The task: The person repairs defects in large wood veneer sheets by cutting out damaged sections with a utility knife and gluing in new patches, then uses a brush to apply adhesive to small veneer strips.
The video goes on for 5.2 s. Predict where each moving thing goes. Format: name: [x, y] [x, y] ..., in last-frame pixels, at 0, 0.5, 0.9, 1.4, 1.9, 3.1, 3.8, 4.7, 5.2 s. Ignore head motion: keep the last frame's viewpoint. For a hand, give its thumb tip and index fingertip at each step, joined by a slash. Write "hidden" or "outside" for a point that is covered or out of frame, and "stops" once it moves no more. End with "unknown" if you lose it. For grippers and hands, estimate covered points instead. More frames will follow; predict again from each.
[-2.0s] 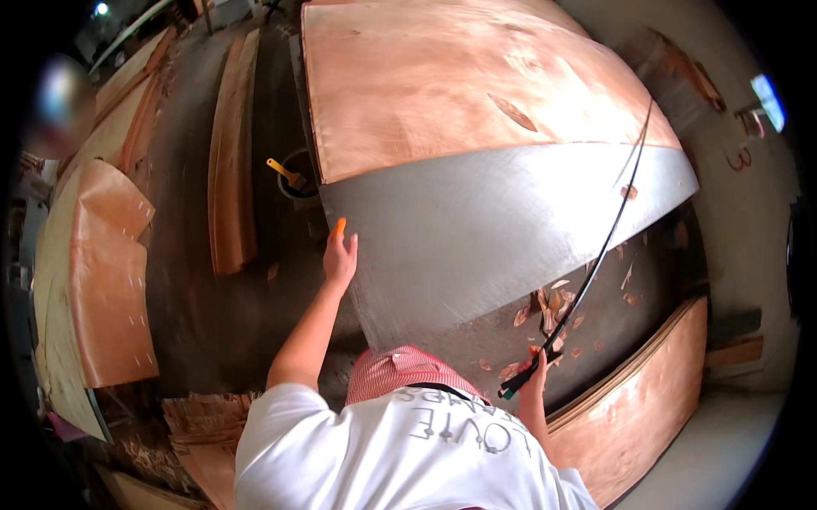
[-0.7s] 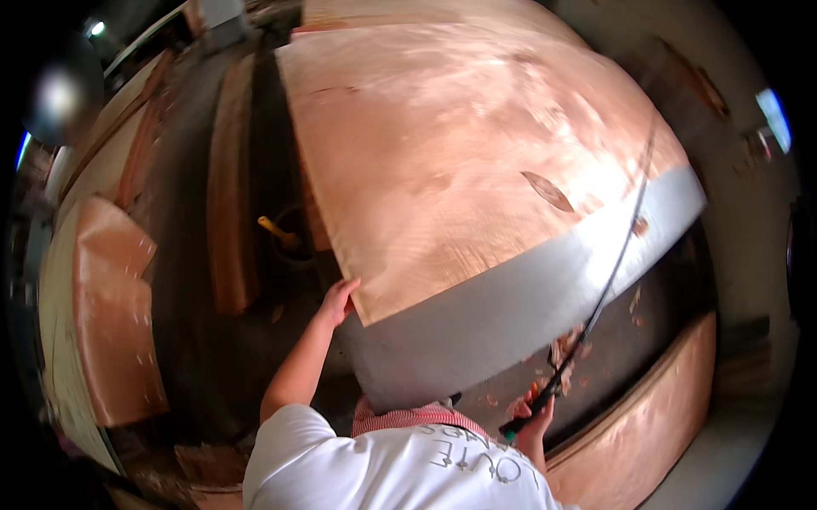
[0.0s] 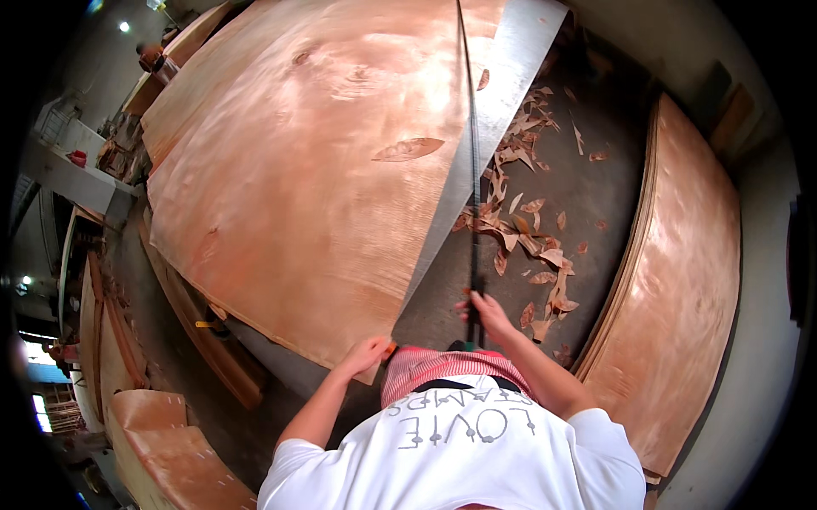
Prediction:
large wood veneer sheet: [313, 178] [335, 117] [335, 117] [335, 117] [335, 117] [374, 85] [418, 76] [446, 87] [430, 86]
long black rod: [475, 159] [382, 129] [352, 128] [352, 128] [352, 128] [352, 128] [352, 128] [520, 130] [503, 106]
black utility knife: hidden hidden hidden hidden [555, 105] [507, 54] [550, 95] [589, 127] [514, 65]
long leaf-shaped veneer scrap: [408, 149] [408, 149] [484, 156] hidden hidden hidden hidden hidden hidden
small oval veneer scrap: [483, 79] [483, 79] [483, 79] [483, 81] [546, 108] hidden hidden hidden hidden
left hand: [388, 342]/[393, 351] [345, 247]/[323, 239] [469, 167]/[453, 149] [493, 100]/[478, 87] [506, 101]/[509, 112] [437, 130]/[437, 135] [485, 191]/[484, 196] [492, 171]/[496, 167] [475, 138]/[478, 134]
right hand: [475, 294]/[467, 294] [502, 277]/[497, 274] [562, 219]/[559, 218] [564, 175]/[560, 176] [558, 107]/[557, 105] [493, 46]/[496, 55] [537, 87]/[541, 92] [581, 127]/[579, 131] [515, 65]/[508, 59]

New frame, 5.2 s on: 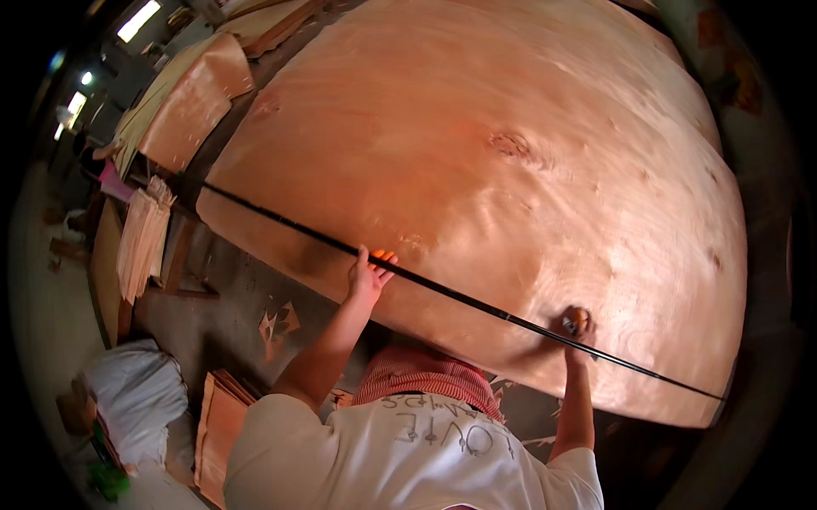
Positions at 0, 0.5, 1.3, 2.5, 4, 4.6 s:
large wood veneer sheet: [492, 198] [492, 212] [483, 218] [512, 247] [478, 235] [473, 187]
long black rod: [453, 295] [452, 274] [413, 95] stops
black utility knife: [573, 326] [597, 374] [580, 345] [576, 357] [490, 338] [415, 351]
left hand: [362, 245]/[381, 253] [377, 230]/[395, 239] [382, 214]/[362, 195] [336, 249]/[326, 228] [350, 258]/[345, 231] [319, 324]/[316, 303]
right hand: [572, 328]/[583, 316] [599, 373]/[608, 362] [583, 339]/[592, 328] [574, 361]/[590, 350] [490, 344]/[496, 322] [409, 353]/[408, 339]

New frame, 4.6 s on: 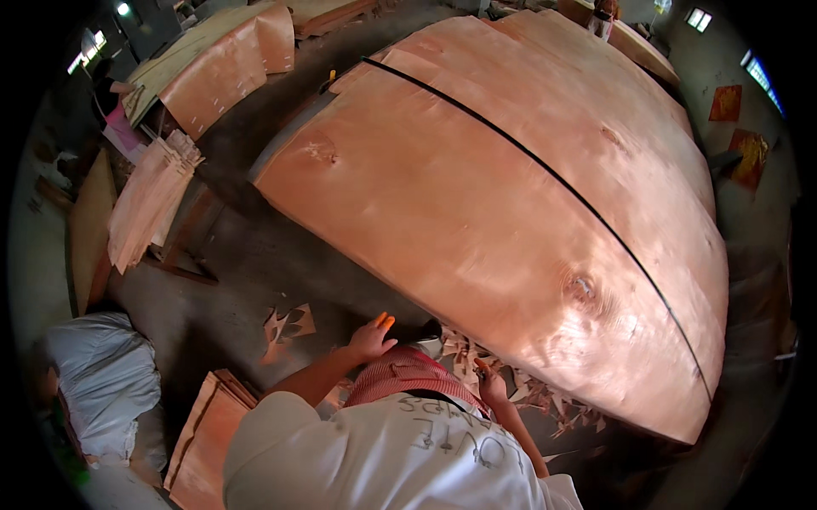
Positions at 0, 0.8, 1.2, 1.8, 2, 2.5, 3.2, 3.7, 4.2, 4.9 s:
black utility knife: [485, 374] [371, 324] [325, 300] [244, 242] [245, 229] [252, 280] [234, 279] [294, 335] [267, 263] [335, 161]
rectangular veneer strip: hidden hidden hidden hidden hidden [145, 194] [132, 166] [160, 114] [253, 129] [357, 147]
left hand: [394, 342]/[390, 319] [291, 356]/[289, 342] [207, 333]/[210, 329] [163, 274]/[166, 274] [146, 237]/[149, 236] [147, 197]/[144, 188] [125, 183]/[126, 182] [148, 143]/[151, 139] [246, 124]/[250, 126] [315, 106]/[319, 101]
right hand: [479, 376]/[478, 362] [410, 379]/[413, 374] [318, 302]/[321, 296] [242, 246]/[245, 237] [242, 235]/[247, 230] [245, 280]/[252, 288] [227, 283]/[234, 282] [277, 328]/[282, 334] [262, 261]/[267, 256] [339, 161]/[350, 148]

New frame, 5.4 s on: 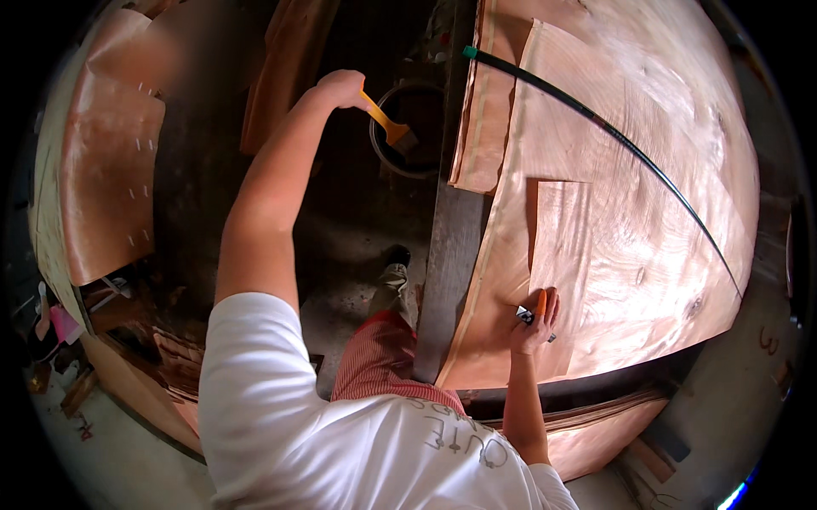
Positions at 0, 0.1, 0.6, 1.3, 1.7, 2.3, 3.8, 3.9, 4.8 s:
black utility knife: [532, 320] [532, 320] [533, 313] [548, 277] [547, 267] [542, 267] [550, 274] stops
rectangular veneer strip: [558, 274] [558, 274] [559, 269] [564, 264] [566, 256] [559, 260] [560, 270] stops
yellow-handled brush: [386, 122] [384, 126] [375, 137] [211, 410] [229, 430] [256, 466] [213, 422] [215, 423] [222, 439]
left hand: [366, 109]/[355, 93] [364, 114]/[352, 102] [362, 137]/[355, 139] [221, 421]/[228, 419] [235, 441]/[243, 441] [260, 468]/[266, 466] [216, 433]/[221, 431] [219, 435]/[224, 434] [230, 440]/[235, 440]
right hand: [534, 319]/[546, 291] [533, 319]/[546, 291] [538, 303]/[550, 286] [551, 275]/[553, 261] [554, 270]/[557, 254] [550, 269]/[551, 254] [555, 275]/[558, 259] [555, 277]/[558, 261] [552, 282]/[556, 267]

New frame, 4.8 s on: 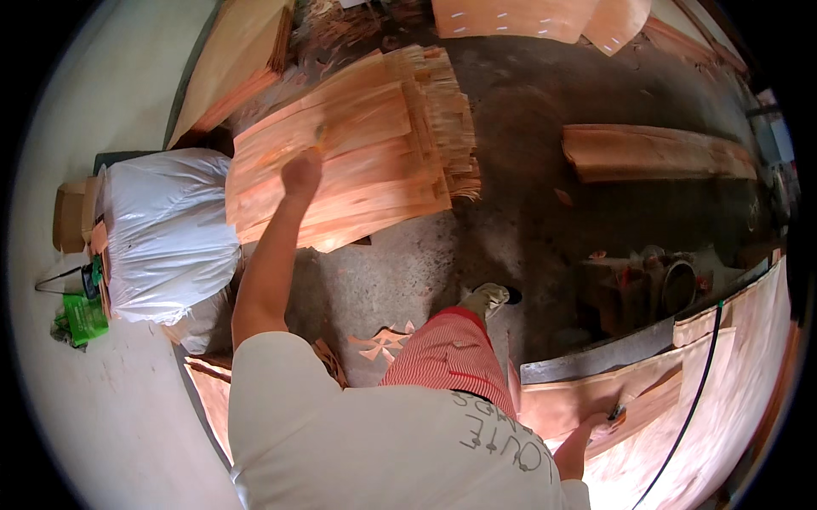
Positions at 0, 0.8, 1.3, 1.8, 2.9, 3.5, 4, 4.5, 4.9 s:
black utility knife: [614, 414] [595, 419] [594, 418] [563, 435] [577, 481] [577, 455] [599, 402] [597, 386] [572, 411]
rectangular veneer strip: [625, 418] [620, 417] [618, 416] [588, 427] [583, 448] [598, 435] [602, 430] [597, 431] [591, 439]
yellow-handled brush: [318, 142] [668, 280] [661, 285] stops
left hand: [316, 155]/[311, 161] [661, 271]/[656, 277] [636, 264]/[630, 258] [638, 369]/[649, 351] [608, 395]/[611, 390] [609, 382]/[625, 374] [610, 380]/[627, 367] [607, 383]/[622, 379] [605, 391]/[622, 380]
right hand: [615, 417]/[626, 412] [598, 418]/[616, 411] [594, 415]/[614, 411] [565, 426]/[580, 417] [587, 468]/[586, 469] [578, 457]/[579, 452] [588, 414]/[597, 401] [584, 399]/[599, 386] [558, 426]/[571, 413]

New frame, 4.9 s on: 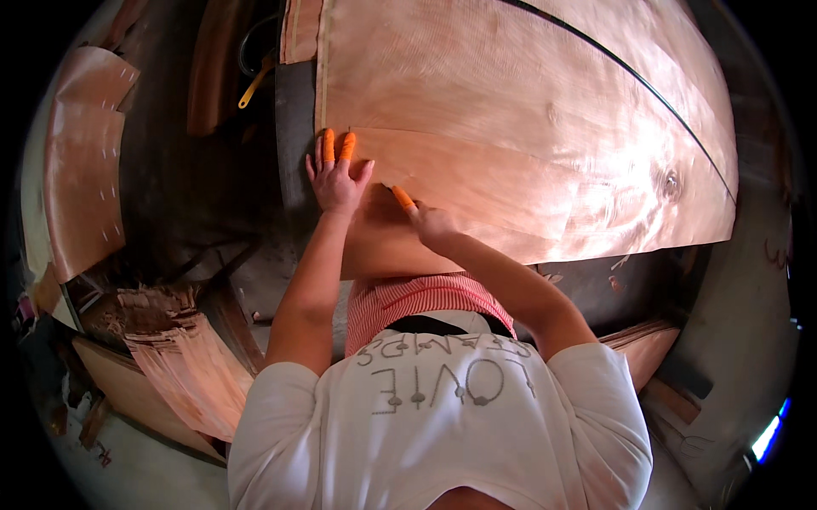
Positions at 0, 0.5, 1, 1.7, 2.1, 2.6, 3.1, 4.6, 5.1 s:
black utility knife: [402, 199] [497, 172] [399, 128] [450, 163] [462, 215] [510, 162] [532, 205] [480, 180] [510, 184]
rectangular veneer strip: [447, 178] [435, 158] [395, 175] [438, 181] [477, 188] [495, 191] [496, 202] [620, 137] [620, 137]
leaf-shaped veneer patch: hidden hidden hidden hidden hidden hidden [412, 173] [415, 165] [459, 144]
left hand: [368, 162]/[353, 138] [368, 165]/[351, 140] [371, 162]/[352, 139] [400, 174]/[394, 144] [402, 177]/[397, 142] [399, 175]/[395, 142] [397, 177]/[401, 164] [414, 195]/[416, 186] [413, 198]/[389, 156]
right hand: [416, 222]/[409, 197] [513, 172]/[477, 176] [412, 130]/[386, 136] [465, 177]/[452, 157] [460, 230]/[468, 219] [508, 168]/[515, 148] [540, 207]/[535, 195] [470, 182]/[476, 175] [494, 180]/[494, 178]

